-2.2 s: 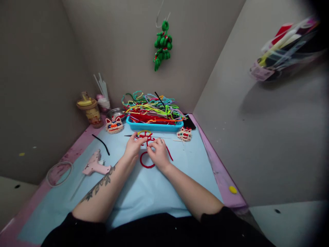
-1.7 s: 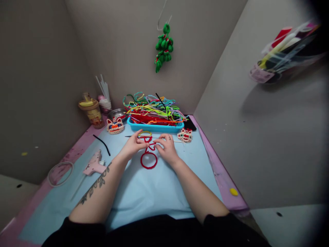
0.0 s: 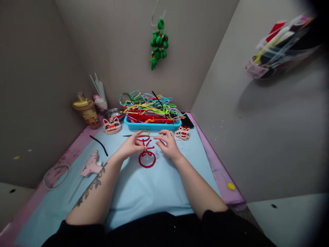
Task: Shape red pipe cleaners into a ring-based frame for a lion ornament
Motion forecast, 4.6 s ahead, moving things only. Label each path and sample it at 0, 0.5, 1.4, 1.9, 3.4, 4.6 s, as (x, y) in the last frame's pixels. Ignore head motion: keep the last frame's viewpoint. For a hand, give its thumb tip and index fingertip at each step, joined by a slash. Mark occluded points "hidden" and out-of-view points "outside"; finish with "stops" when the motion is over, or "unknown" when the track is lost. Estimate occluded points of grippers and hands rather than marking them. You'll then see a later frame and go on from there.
red pipe cleaner spoked frame: (146, 148) (151, 140) (145, 144) (145, 147) (145, 142) (147, 147)
left hand: (148, 148)/(143, 132) (146, 137)/(138, 126) (147, 141)/(141, 131) unknown
right hand: (156, 142)/(153, 138) (160, 138)/(157, 138) (155, 143)/(152, 143) (155, 149)/(154, 150) (155, 142)/(152, 142) (149, 148)/(150, 148)

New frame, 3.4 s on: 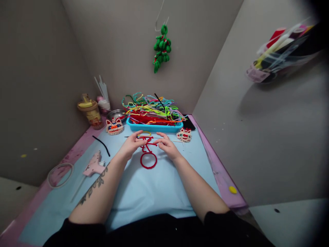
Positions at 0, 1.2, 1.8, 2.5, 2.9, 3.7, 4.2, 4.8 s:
red pipe cleaner spoked frame: (147, 143) (149, 148) (147, 147) (146, 144) (146, 145) (154, 141) (151, 143) (149, 146)
right hand: (157, 144)/(154, 143) (151, 149)/(151, 149) (155, 149)/(153, 149) (155, 147)/(154, 149) (155, 147)/(154, 147) (161, 141)/(158, 141) (154, 146)/(152, 147) (155, 146)/(154, 147)

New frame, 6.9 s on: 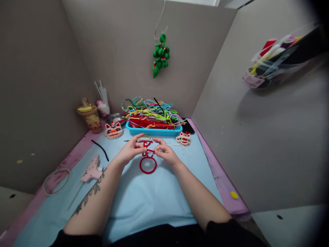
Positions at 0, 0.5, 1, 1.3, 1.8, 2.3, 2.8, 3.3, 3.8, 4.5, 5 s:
left hand: (148, 149)/(145, 135) (146, 148)/(145, 136) (148, 152)/(146, 135) (147, 147)/(144, 131) (152, 146)/(143, 135) (150, 145)/(142, 135) (146, 143)/(144, 137) (145, 143)/(143, 137) (148, 147)/(142, 133) (144, 144)/(144, 136) (146, 147)/(148, 145)
right hand: (155, 152)/(154, 153) (157, 151)/(156, 152) (156, 148)/(154, 142) (155, 150)/(152, 151) (155, 149)/(153, 148) (153, 149)/(153, 150) (154, 150)/(153, 150) (153, 153)/(153, 154) (157, 148)/(157, 143) (153, 153)/(155, 154) (152, 155)/(156, 156)

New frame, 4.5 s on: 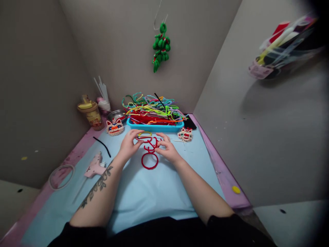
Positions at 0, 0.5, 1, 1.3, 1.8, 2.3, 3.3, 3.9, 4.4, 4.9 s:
red pipe cleaner spoked frame: (153, 146) (152, 148) (152, 148) (152, 152) (150, 158) (156, 143) (158, 139) (156, 141) stops
left hand: (144, 140)/(144, 132) (147, 143)/(148, 141) (145, 143)/(148, 143) (145, 143)/(149, 139) (149, 147)/(150, 149) (148, 145)/(150, 143) (153, 149)/(153, 148) (154, 150)/(154, 148) (153, 148)/(154, 146) (150, 141)/(146, 134)
right hand: (154, 149)/(156, 150) (153, 151)/(156, 152) (153, 150)/(156, 152) (152, 155)/(155, 155) (150, 160)/(154, 160) (157, 144)/(160, 147) (161, 139)/(162, 142) (158, 141)/(160, 145) (158, 140)/(160, 145) unknown

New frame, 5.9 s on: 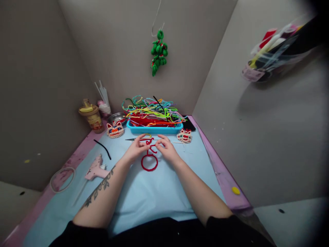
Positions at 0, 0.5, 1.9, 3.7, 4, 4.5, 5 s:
red pipe cleaner spoked frame: (151, 145) (148, 144) (150, 145) hidden (150, 140) (157, 139) (166, 131)

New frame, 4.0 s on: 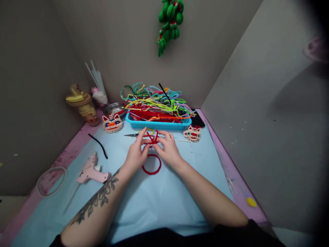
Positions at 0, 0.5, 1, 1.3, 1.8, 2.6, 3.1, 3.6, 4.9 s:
red pipe cleaner spoked frame: (153, 139) (161, 138) (173, 129) (173, 128) (166, 115) (157, 119) (156, 120) (155, 120) (153, 122)
red pipe cleaner ring: (152, 164) (152, 164) (152, 164) (152, 163) (148, 122) stops
right hand: (154, 144)/(152, 142) (162, 142)/(161, 143) (173, 134)/(173, 136) (173, 132)/(174, 136) (168, 119)/(168, 120) (160, 124)/(160, 128) (157, 125)/(157, 129) (160, 126)/(158, 127) (154, 128)/(152, 129)

